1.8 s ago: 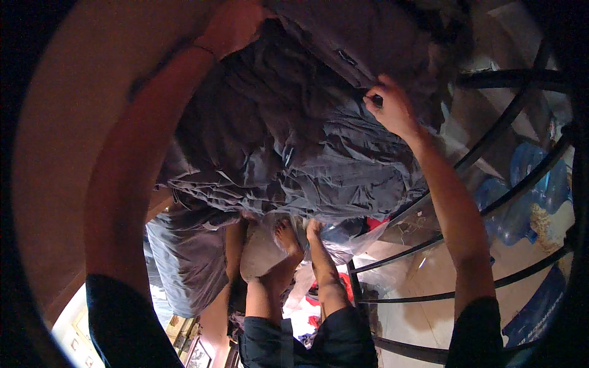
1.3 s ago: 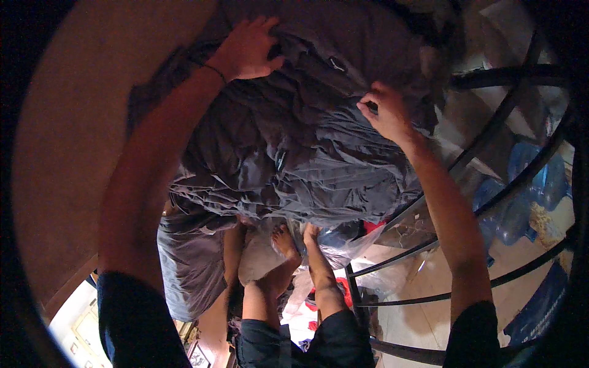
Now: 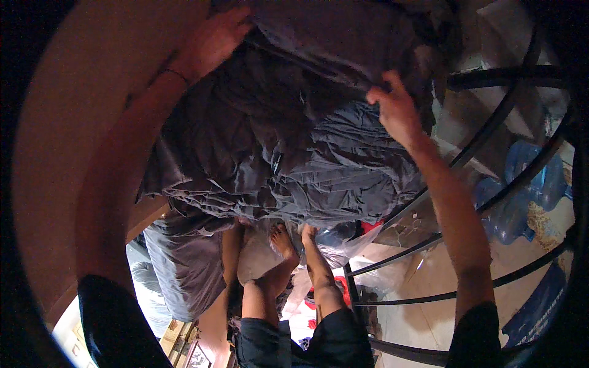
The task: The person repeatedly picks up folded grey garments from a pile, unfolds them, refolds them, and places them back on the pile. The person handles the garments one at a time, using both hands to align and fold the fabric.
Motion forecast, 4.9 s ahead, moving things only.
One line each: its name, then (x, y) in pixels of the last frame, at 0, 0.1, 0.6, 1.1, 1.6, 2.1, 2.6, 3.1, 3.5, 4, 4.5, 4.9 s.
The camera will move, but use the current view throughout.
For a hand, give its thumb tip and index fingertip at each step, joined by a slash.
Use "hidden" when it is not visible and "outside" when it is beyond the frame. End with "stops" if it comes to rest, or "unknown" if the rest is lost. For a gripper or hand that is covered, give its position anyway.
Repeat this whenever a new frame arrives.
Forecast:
bunch of grey garments: (336, 37) (335, 42) (338, 43) (340, 55) (354, 44) (345, 51) (347, 53) (341, 35) (329, 59) (321, 56) (356, 49) (333, 45)
left hand: (242, 39)/(246, 23) (247, 42)/(253, 26) (265, 46)/(279, 29) (285, 51)/(281, 31) (282, 24)/outside (250, 42)/(261, 23) (260, 45)/(272, 23) (273, 43)/(266, 14) (241, 59)/(250, 51) (263, 91)/(266, 59) outside (278, 19)/(261, 9)
right hand: (385, 105)/(375, 97) (373, 111)/(364, 108) (373, 86)/(376, 84) (381, 90)/(383, 78) (423, 47)/(423, 39) (350, 111)/(352, 102) (360, 99)/(364, 91) (405, 50)/(413, 39) (370, 124)/(360, 114) (373, 84)/(379, 85) (444, 38)/(448, 20) (394, 82)/(382, 65)

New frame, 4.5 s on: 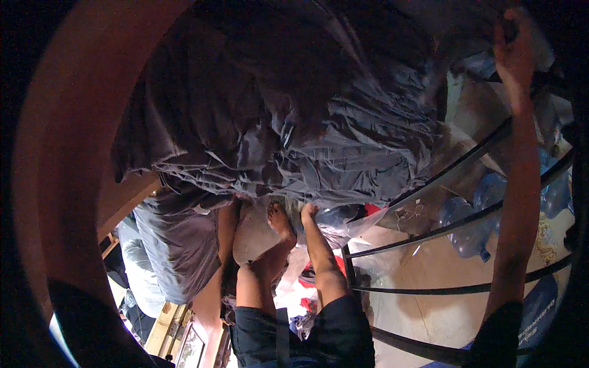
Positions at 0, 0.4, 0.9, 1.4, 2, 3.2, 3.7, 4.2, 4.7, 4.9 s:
bunch of grey garments: (387, 18) (358, 12) (360, 17) (357, 17) outside (353, 15) (361, 25) (350, 13) (348, 29) (342, 27)
left hand: outside outside outside outside (289, 15)/outside outside outside (278, 8)/outside (257, 42)/(282, 24) (255, 43)/(280, 20)
right hand: (479, 26)/(486, 11) (418, 61)/(407, 42) (377, 75)/(380, 72) (375, 78)/(381, 72) (427, 26)/(434, 11) (400, 62)/(405, 54) (376, 95)/(376, 85) (406, 61)/(415, 51) (377, 108)/(375, 98) (371, 116)/(374, 101)

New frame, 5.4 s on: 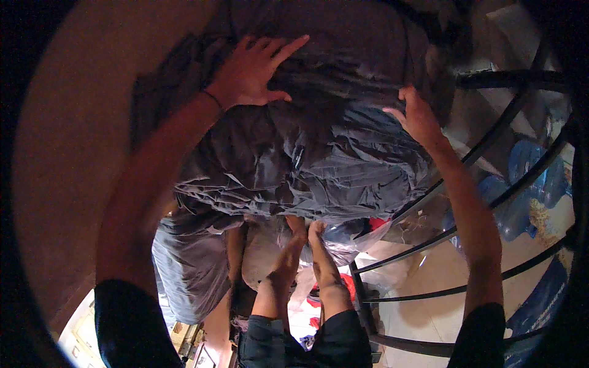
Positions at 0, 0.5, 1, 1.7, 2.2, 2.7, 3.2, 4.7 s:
bunch of grey garments: (341, 51) outside (307, 148) (326, 90) (311, 153) (339, 172) (323, 281) (252, 321)
left hand: (289, 94)/(306, 36) outside (222, 312)/(222, 302) (349, 174)/(371, 143) (248, 177)/(227, 151) (248, 152)/(226, 131) (258, 222)/(238, 196) (268, 332)/(258, 331)
right hand: (389, 109)/(398, 90) (505, 33)/outside (354, 330)/(357, 311) (377, 174)/(398, 147) (403, 192)/(396, 191) (400, 181)/(400, 178) (404, 340)/(413, 316) (271, 345)/(268, 340)

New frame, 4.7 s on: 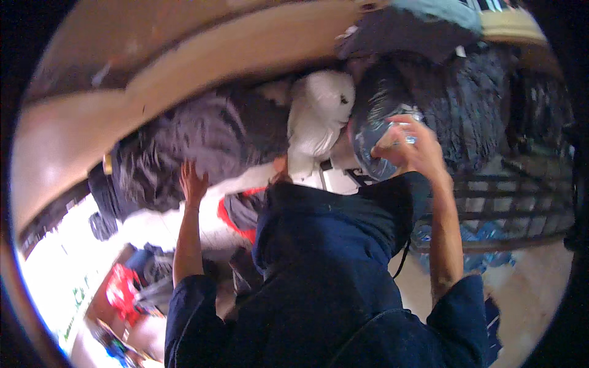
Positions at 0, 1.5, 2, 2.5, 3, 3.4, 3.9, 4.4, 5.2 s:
bunch of grey garments: hidden (509, 96) (508, 93) (518, 94) (511, 95) (520, 96) (510, 99) (515, 99) (525, 110)
left hand: (204, 175)/(191, 161) (493, 87)/(499, 87) (496, 79)/(496, 77) (502, 71)/(502, 71) (497, 74)/(498, 70) (507, 71)/(511, 73) (495, 64)/(500, 72) (498, 100)/(500, 89) (526, 94)/(526, 93)
right hand: (397, 138)/(396, 129) (525, 241)/(526, 253) (492, 109)/(496, 110) (516, 125)/(518, 123) (492, 108)/(492, 110) (518, 126)/(520, 125) (492, 113)/(492, 115) (518, 135)/(517, 135) (529, 150)/(529, 148)

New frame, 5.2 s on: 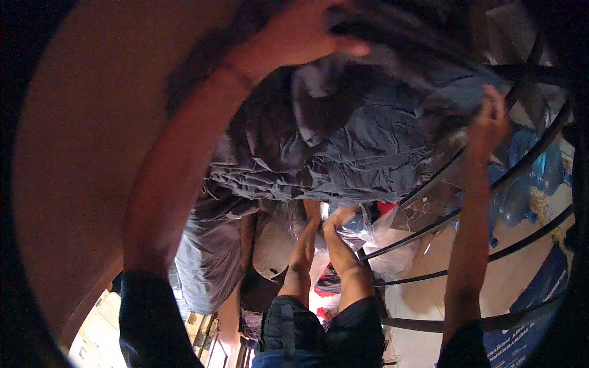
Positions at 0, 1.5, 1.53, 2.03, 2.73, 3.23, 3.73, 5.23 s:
bunch of grey garments: (396, 55) (425, 99) (424, 100) (411, 75) (382, 33) (333, 82) (332, 82) (345, 94)
left hand: (343, 42)/(345, 19) (256, 116)/(278, 95) (256, 118)/(279, 98) (270, 80)/(296, 43) (232, 61)/(247, 35) (262, 128)/(272, 104) (351, 131)/(357, 127) (376, 153)/(371, 137)
right hand: (486, 96)/(484, 86) (522, 170)/(530, 150) (518, 170)/(527, 150) (499, 150)/(512, 138) (479, 123)/(483, 103) (378, 138)/(382, 126) (377, 136)/(384, 120) (388, 143)/(395, 115)

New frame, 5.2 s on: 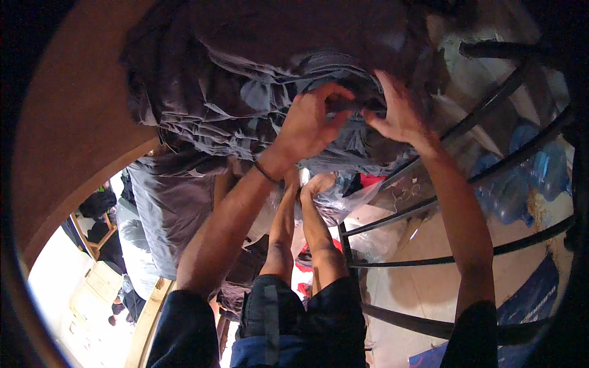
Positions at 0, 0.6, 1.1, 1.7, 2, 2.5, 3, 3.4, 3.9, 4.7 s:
bunch of grey garments: (308, 37) (312, 36) (305, 40) (305, 43) (278, 48) (301, 42) (310, 46) (303, 37) (299, 39) (338, 21)
left hand: (346, 105)/(342, 88) (307, 121)/(307, 110) (323, 99)/(333, 85) (344, 128)/(353, 121) (346, 60)/(354, 49) (326, 105)/(311, 91) (355, 85)/(348, 86) (340, 109)/(320, 89) (356, 132)/(364, 123) (269, 47)/outside
right hand: (366, 99)/(375, 69) (377, 41)/(391, 28) (362, 99)/(375, 67) (376, 61)/(381, 42) (375, 62)/(388, 37) (376, 27)/(395, 24) (364, 84)/(377, 51) (370, 27)/(387, 11) (377, 17)/outside (416, 71)/(412, 33)

